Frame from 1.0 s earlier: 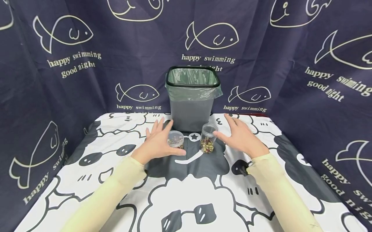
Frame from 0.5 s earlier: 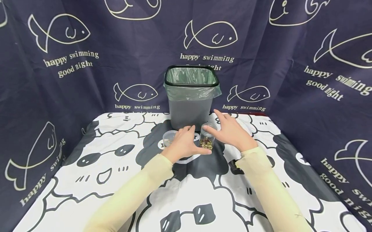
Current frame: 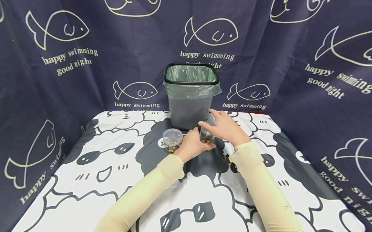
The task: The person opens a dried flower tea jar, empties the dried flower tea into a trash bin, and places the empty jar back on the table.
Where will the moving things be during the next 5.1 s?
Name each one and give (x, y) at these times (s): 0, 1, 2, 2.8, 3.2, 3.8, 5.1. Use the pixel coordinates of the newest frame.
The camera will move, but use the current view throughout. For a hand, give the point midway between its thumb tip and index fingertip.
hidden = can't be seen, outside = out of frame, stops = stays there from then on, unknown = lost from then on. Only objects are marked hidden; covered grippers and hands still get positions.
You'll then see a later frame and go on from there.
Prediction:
tall clear flower tea jar: (206, 137) (207, 135) (202, 130) (195, 125) (192, 122) (186, 122) (186, 121)
clear plastic jar lid: (208, 126) (208, 126) (206, 121) (202, 117) (199, 115) (197, 116) (196, 115)
left hand: (209, 136) (214, 138) (210, 133) (202, 125) (197, 121) (192, 122) (191, 122)
right hand: (209, 116) (207, 126) (206, 120) (203, 115) (201, 112) (198, 110) (199, 116)

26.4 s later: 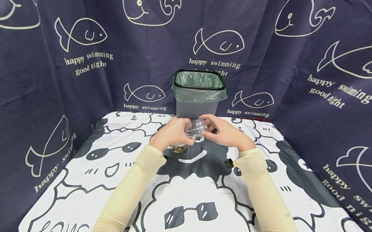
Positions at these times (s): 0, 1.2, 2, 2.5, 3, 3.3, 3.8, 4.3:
tall clear flower tea jar: (191, 130) (191, 129) (193, 127) (193, 125) (200, 123) (204, 124) (210, 127) (211, 130)
clear plastic jar lid: (203, 126) (205, 126) (209, 125) (214, 122) (221, 126) (225, 130) (228, 135) (228, 137)
left hand: (195, 135) (194, 135) (196, 133) (196, 130) (205, 129) (209, 129) (217, 130) (219, 130)
right hand: (204, 126) (208, 127) (211, 125) (216, 122) (227, 127) (229, 130) (230, 134) (230, 136)

